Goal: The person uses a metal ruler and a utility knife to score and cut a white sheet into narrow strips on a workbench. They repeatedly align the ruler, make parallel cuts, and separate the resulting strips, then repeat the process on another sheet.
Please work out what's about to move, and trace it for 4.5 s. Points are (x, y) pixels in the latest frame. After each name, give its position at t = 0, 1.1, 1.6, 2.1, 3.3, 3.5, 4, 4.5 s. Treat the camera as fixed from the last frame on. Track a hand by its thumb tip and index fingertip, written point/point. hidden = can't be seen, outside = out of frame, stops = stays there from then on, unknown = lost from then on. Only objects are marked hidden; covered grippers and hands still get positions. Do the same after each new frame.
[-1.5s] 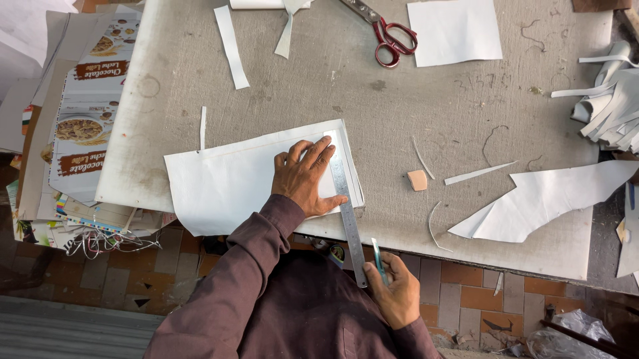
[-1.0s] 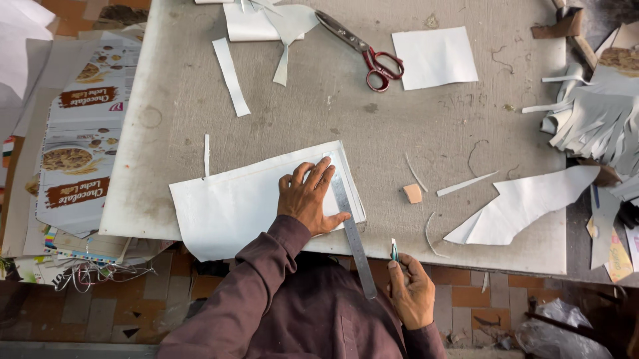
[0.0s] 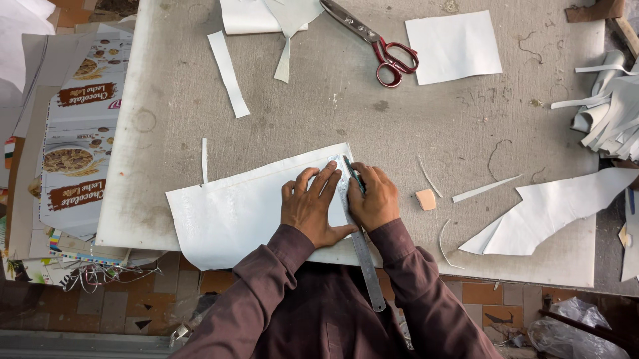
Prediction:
teal utility knife: (355, 177) (355, 177) (352, 174) (353, 194) (376, 285) (376, 285) (393, 279) (376, 276)
right hand: (353, 180)/(355, 165) (352, 182)/(353, 165) (350, 177)/(350, 164) (355, 203)/(354, 186) (363, 290)/(376, 272) (362, 291)/(376, 271) (380, 278)/(393, 266) (359, 283)/(378, 264)

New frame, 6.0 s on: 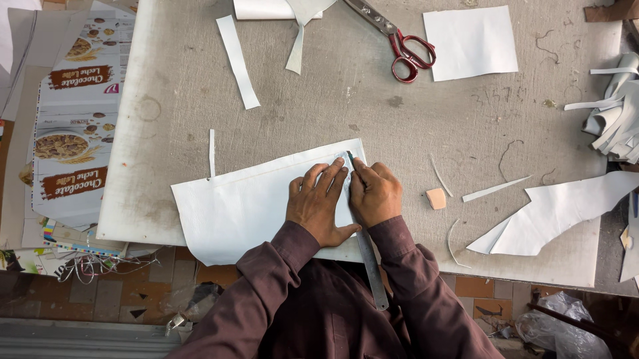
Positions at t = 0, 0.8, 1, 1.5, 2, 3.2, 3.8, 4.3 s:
teal utility knife: (356, 170) (374, 249) (381, 270) (378, 282) (376, 283) (360, 184) (350, 167) (360, 216)
right hand: (355, 173)/(356, 159) (373, 260)/(374, 241) (385, 279)/(388, 261) (365, 287)/(378, 266) (363, 289)/(376, 267) (358, 190)/(362, 173) (348, 174)/(350, 160) (361, 231)/(362, 213)

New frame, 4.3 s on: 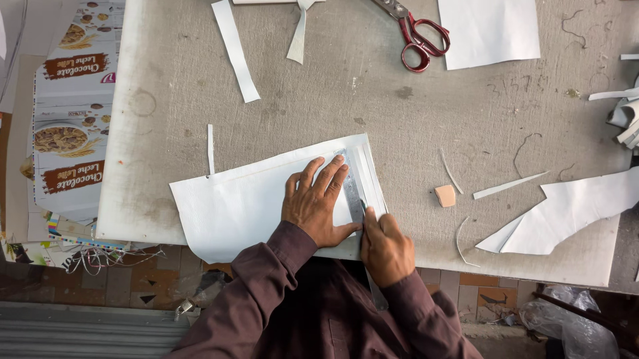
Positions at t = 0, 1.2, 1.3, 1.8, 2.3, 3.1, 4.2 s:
teal utility knife: (365, 212) (379, 281) (379, 281) (378, 281) (376, 280) (379, 216) (358, 207)
right hand: (367, 228)/(367, 209) (365, 284)/(379, 265) (365, 284)/(379, 265) (363, 285)/(377, 265) (361, 286)/(375, 265) (375, 218)/(381, 202) (358, 222)/(359, 204)

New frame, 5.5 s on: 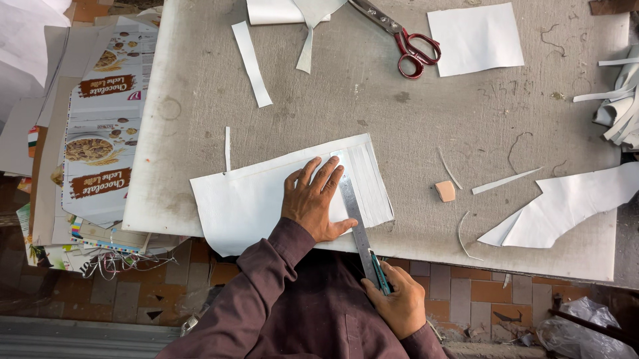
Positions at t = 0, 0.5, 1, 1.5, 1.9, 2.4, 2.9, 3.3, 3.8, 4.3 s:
teal utility knife: (380, 274) (407, 252) (374, 191) (356, 168) (353, 167) (376, 249) (372, 251) (375, 203) (354, 168) (354, 189)
right hand: (365, 279)/(379, 259) (406, 257)/(409, 245) (373, 197)/(377, 181) (354, 173)/(356, 156) (351, 172)/(352, 156) (359, 258)/(379, 243) (358, 259)/(374, 243) (373, 212)/(376, 197) (350, 171)/(351, 158) (354, 198)/(356, 184)

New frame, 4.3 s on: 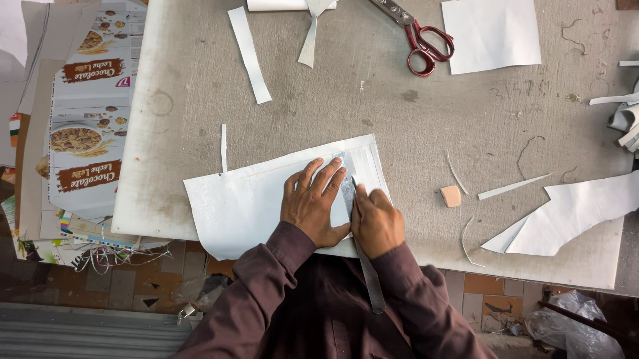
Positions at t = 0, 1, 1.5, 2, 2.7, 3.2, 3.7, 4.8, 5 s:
teal utility knife: (356, 190) (376, 275) (372, 274) (371, 275) (371, 276) (383, 267) (368, 188) (349, 169) (346, 168)
right hand: (356, 199)/(358, 185) (362, 281)/(377, 260) (360, 281)/(371, 259) (359, 282)/(371, 258) (359, 283)/(370, 258) (377, 270)/(382, 256) (368, 194)/(372, 178) (346, 173)/(347, 157) (346, 177)/(346, 161)

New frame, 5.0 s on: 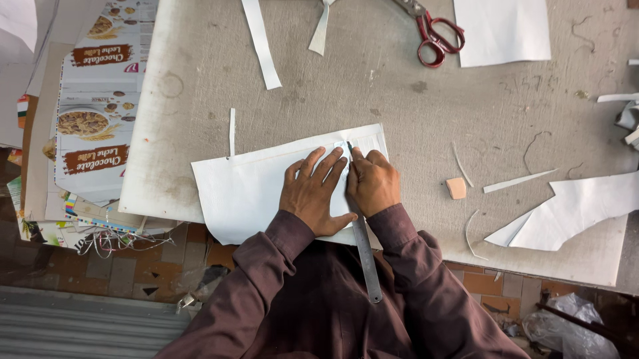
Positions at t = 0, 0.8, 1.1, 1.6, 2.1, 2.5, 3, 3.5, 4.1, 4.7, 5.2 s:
teal utility knife: (353, 158) (386, 266) (372, 264) (369, 265) (369, 266) (411, 209) (355, 161) (347, 156) (369, 257) (364, 268) (362, 266)
left hand: (351, 220)/(340, 161) (351, 218)/(340, 159) (348, 217)/(336, 160) (345, 217)/(333, 162) (345, 217)/(334, 162) (346, 217)/(335, 162) (344, 218)/(336, 160) (346, 217)/(336, 160) (346, 218)/(334, 161) (341, 217)/(330, 162) (339, 216)/(328, 161)
right hand: (353, 166)/(353, 150) (374, 268)/(384, 249) (359, 269)/(374, 249) (356, 272)/(371, 250) (357, 272)/(371, 251) (406, 215)/(410, 205) (352, 166)/(356, 149) (346, 161)/(346, 147) (368, 262)/(368, 243) (353, 271)/(364, 250) (351, 271)/(360, 248)

